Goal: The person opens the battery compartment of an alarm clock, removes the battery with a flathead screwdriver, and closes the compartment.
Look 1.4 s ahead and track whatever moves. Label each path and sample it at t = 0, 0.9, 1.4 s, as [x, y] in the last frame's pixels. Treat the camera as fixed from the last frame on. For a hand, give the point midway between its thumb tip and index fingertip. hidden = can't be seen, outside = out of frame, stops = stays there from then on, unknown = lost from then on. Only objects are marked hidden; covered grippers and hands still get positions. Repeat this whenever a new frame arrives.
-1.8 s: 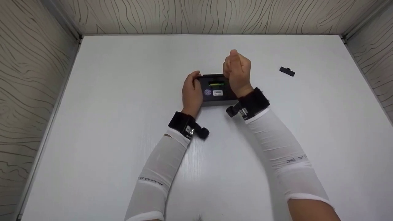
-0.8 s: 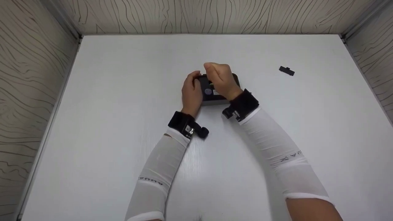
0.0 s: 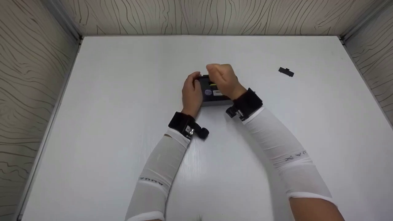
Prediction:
right hand: [218, 77] [238, 67] [243, 66]

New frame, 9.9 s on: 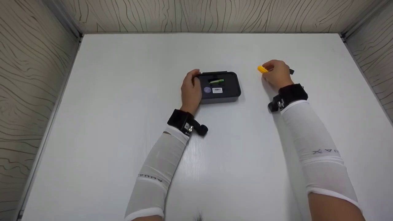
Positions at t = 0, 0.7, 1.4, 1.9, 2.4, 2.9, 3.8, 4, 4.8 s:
yellow-handled screwdriver: [265, 71] [263, 70] [272, 77] stops
left hand: [202, 79] [202, 79] [202, 79] [206, 80] [207, 82] [210, 82] stops
right hand: [268, 76] [268, 72] [238, 82] [237, 88] [238, 89] [236, 86] [233, 82] [231, 84] [225, 87]

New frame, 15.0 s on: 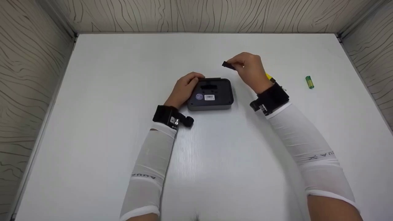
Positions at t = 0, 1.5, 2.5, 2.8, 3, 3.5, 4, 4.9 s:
black battery cover: [229, 66] [208, 83] [207, 87] stops
right hand: [235, 68] [213, 84] [211, 89] stops

